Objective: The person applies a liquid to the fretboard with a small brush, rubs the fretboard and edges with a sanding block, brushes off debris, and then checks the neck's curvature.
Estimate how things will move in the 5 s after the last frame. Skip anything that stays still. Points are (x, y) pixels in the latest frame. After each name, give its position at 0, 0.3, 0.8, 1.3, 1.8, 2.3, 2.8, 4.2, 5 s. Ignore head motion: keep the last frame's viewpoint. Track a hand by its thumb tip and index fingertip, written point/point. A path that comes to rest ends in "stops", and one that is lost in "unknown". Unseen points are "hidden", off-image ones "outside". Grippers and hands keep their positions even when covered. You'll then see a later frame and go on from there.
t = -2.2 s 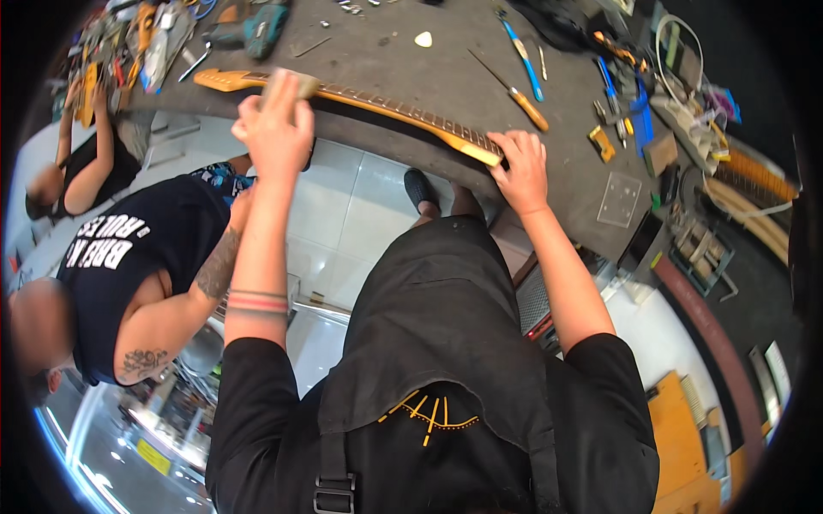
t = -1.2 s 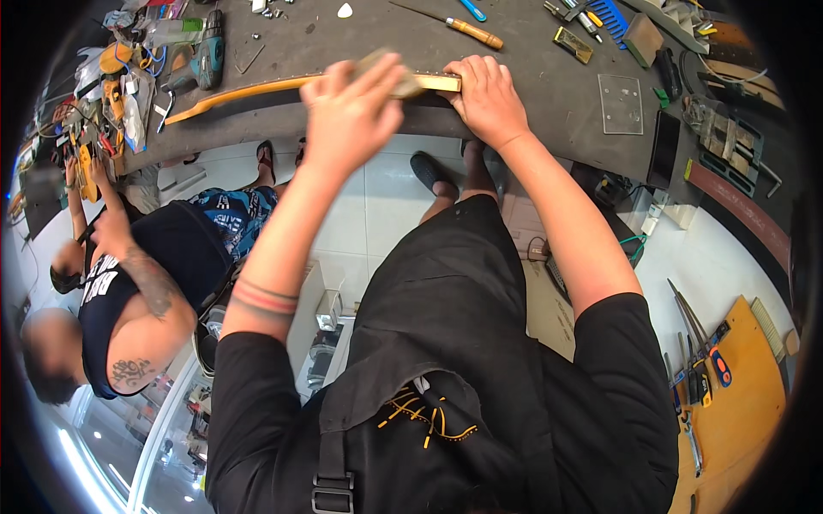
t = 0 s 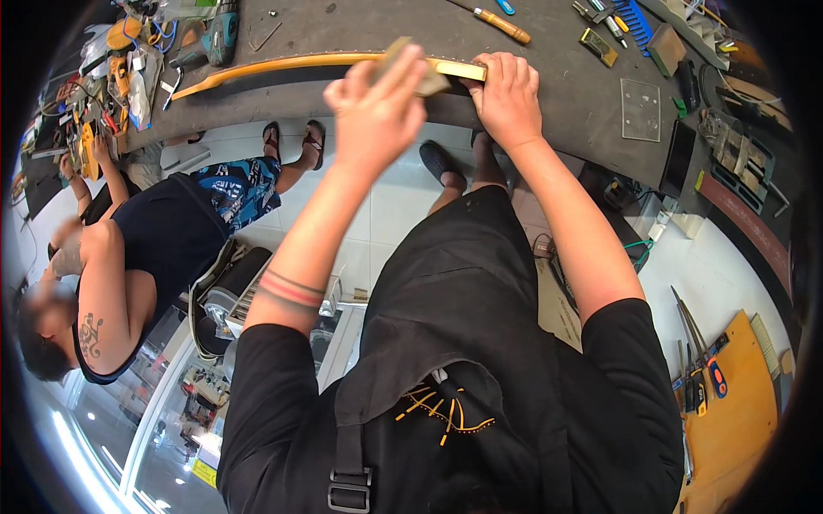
wooden guitar neck: (337, 59) (338, 58) (325, 63) (327, 63) (321, 63) (321, 76) (310, 89) (342, 84) (326, 92)
tan square sanding block: (411, 68) (418, 66) (452, 71) (445, 65) (468, 67) (237, 104) (356, 81) (266, 102) (241, 113)
left hand: (418, 100)/(432, 66) (428, 97)/(442, 66) (437, 101)/(458, 71) (444, 99)/(463, 69) (447, 99)/(468, 64) (255, 108)/(239, 89) (379, 107)/(365, 78) (271, 118)/(261, 99) (252, 119)/(243, 105)
right hand: (470, 82)/(477, 60) (476, 83)/(477, 59) (473, 87)/(478, 62) (472, 87)/(480, 63) (469, 83)/(479, 61) (486, 99)/(467, 63) (470, 114)/(475, 70) (486, 112)/(491, 72) (478, 113)/(485, 73)

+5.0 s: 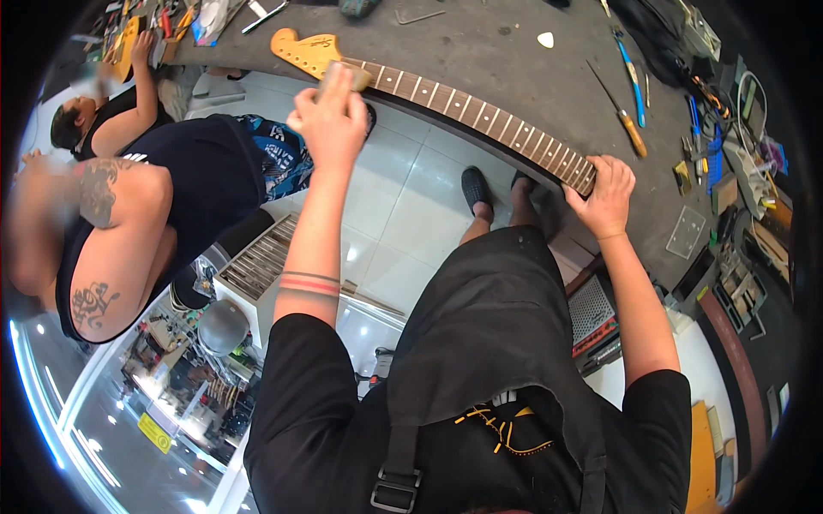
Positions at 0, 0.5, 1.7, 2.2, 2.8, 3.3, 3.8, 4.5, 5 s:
wooden guitar neck: (437, 98) (447, 100) (456, 106) (474, 113) (475, 113) (453, 102) (436, 88) (437, 96) (444, 101)
tan square sanding block: (345, 78) (367, 71) (505, 123) (575, 159) (425, 81) (387, 72) (390, 196) (376, 157) (458, 196)
left hand: (355, 90)/(350, 71) (374, 90)/(372, 67) (506, 145)/(529, 122) (566, 182)/(590, 163) (444, 106)/(450, 76) (404, 89)/(404, 67) (346, 196)/(372, 175) (339, 163)/(348, 135) (443, 187)/(453, 158)
right hand: (567, 184)/(591, 156) (566, 182)/(589, 155) (552, 176)/(605, 138) (560, 173)/(605, 138) (557, 177)/(604, 142) (562, 177)/(589, 149) (467, 118)/(468, 84) (560, 162)/(563, 137) (472, 163)/(479, 167)

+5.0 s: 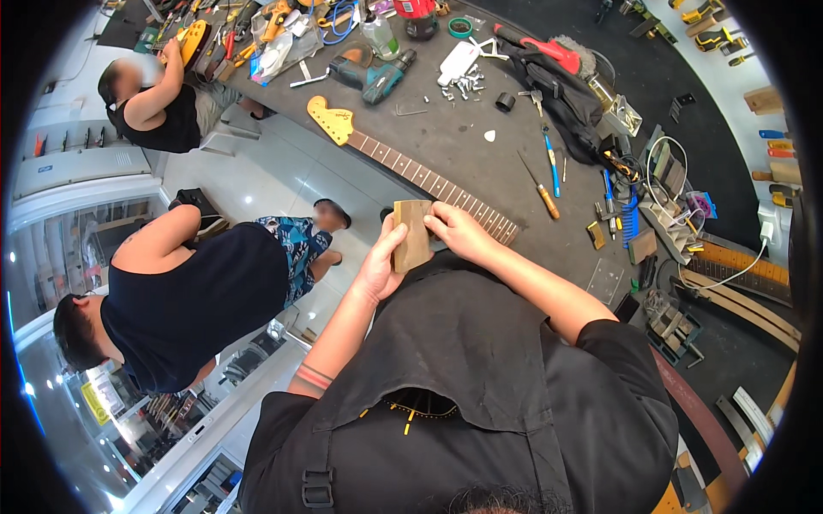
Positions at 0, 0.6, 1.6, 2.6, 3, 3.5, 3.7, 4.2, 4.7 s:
wooden guitar neck: (411, 170) (403, 166) (427, 161) (449, 181) (438, 168) (427, 159) (414, 153) (404, 155) (399, 148)
tan square sanding block: (411, 235) (374, 200) (403, 137) (386, 134) (408, 144) (387, 133) (440, 169) (374, 138) (431, 165)
left hand: (401, 222)/(412, 209) (378, 192)/(365, 181) (429, 157)/(420, 133) (407, 151)/(398, 127) (405, 149)/(396, 126) (396, 146)/(386, 124) (436, 178)/(432, 153) (387, 150)/(383, 127) (441, 190)/(456, 171)
right hand: (425, 216)/(430, 221) (481, 221)/(495, 201) (486, 209)/(504, 204) (500, 228)/(519, 216) (501, 227)/(521, 215) (502, 225)/(523, 214) (495, 225)/(516, 215) (477, 225)/(497, 212) (473, 220)/(498, 207)

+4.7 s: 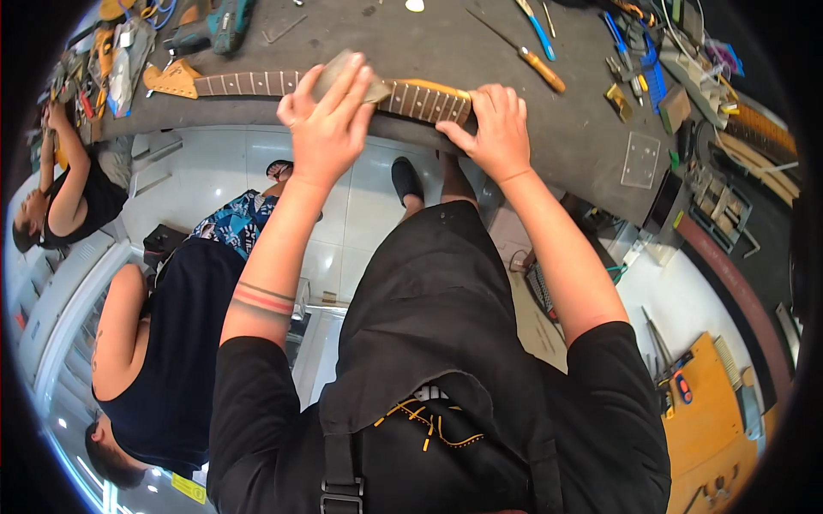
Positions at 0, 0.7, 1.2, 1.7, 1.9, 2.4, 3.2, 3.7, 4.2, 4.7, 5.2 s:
wooden guitar neck: (285, 84) (316, 80) (316, 78) (311, 77) (304, 75) (320, 74) (336, 80) (366, 87) (339, 92) (322, 89) (322, 89)
tan square sanding block: (351, 78) (426, 78) (448, 84) (457, 85) (405, 70) (280, 56) (302, 81) outside stops
left hand: (378, 106)/(387, 71) (432, 111)/(458, 91) (443, 112)/(463, 89) (456, 116)/(472, 96) (425, 103)/(435, 78) (309, 77)/(296, 55) (308, 92)/(285, 72) (372, 109)/(369, 52) (319, 100)/(335, 74) (302, 124)/(299, 106) (283, 173)/(275, 157)
right hand: (441, 125)/(469, 96) (443, 116)/(468, 87) (446, 115)/(470, 82) (450, 113)/(472, 82) (447, 113)/(470, 85) (443, 112)/(471, 87) (456, 121)/(481, 111) (512, 117)/(516, 121) (526, 36)/(534, 23) (536, 39)/(552, 31) outside

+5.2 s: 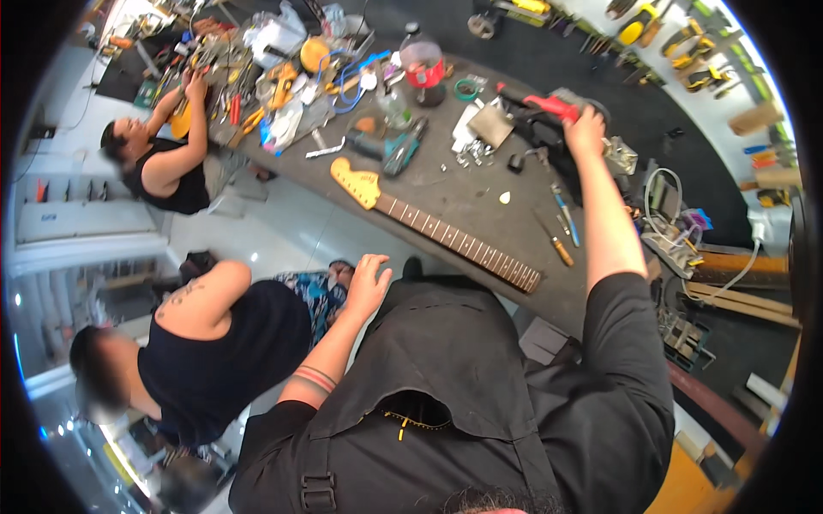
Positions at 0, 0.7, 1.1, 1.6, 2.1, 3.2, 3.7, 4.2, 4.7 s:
wooden guitar neck: (435, 229) (435, 229) (435, 229) (429, 233) (421, 231) (453, 240) (438, 232) (436, 231) (433, 226)
red-handled cleaning brush: (556, 108) (570, 102) (516, 268) (517, 281) (443, 248) (428, 235) (395, 225) (474, 271) (401, 224)
left hand: (387, 273)/(385, 260) (423, 245)/(425, 223) (501, 288)/(500, 256) (502, 302)/(513, 277) (439, 271)/(436, 247) (417, 249)/(411, 227) (386, 238)/(377, 220) (469, 294)/(470, 269) (405, 245)/(400, 224)
right hand: (561, 119)/(582, 110) (585, 118)/(594, 111) (533, 268)/(543, 262) (525, 293)/(534, 269) (523, 295)/(535, 274) (526, 294)/(537, 271) (526, 293)/(537, 270) (525, 293)/(537, 270) (521, 287)/(535, 264)

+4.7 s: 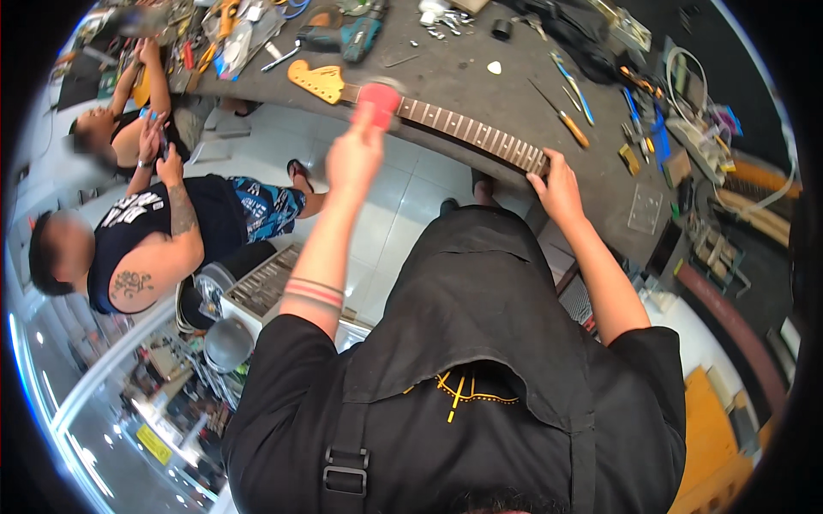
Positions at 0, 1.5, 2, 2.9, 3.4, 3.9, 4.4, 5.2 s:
wooden guitar neck: (422, 113) (441, 122) (429, 116) (430, 115) (447, 101) (454, 76) (496, 89) (511, 101)
red-handled cleaning brush: (374, 107) (535, 182) (482, 93) outside stops
left hand: (384, 132)/(377, 109) (512, 192)/(517, 166) (449, 139)/(460, 96) (473, 84)/(500, 56) (381, 98)/(392, 78) (352, 59)/(373, 33) (376, 56)/(408, 36) (366, 60)/(402, 36)
right hand: (532, 177)/(546, 150) (533, 201)/(531, 148) (524, 163)/(529, 143) (519, 176)/(540, 152) (554, 168)/(580, 128) (613, 212)/(655, 149) (644, 258)/(689, 209) (660, 304)/(709, 239)

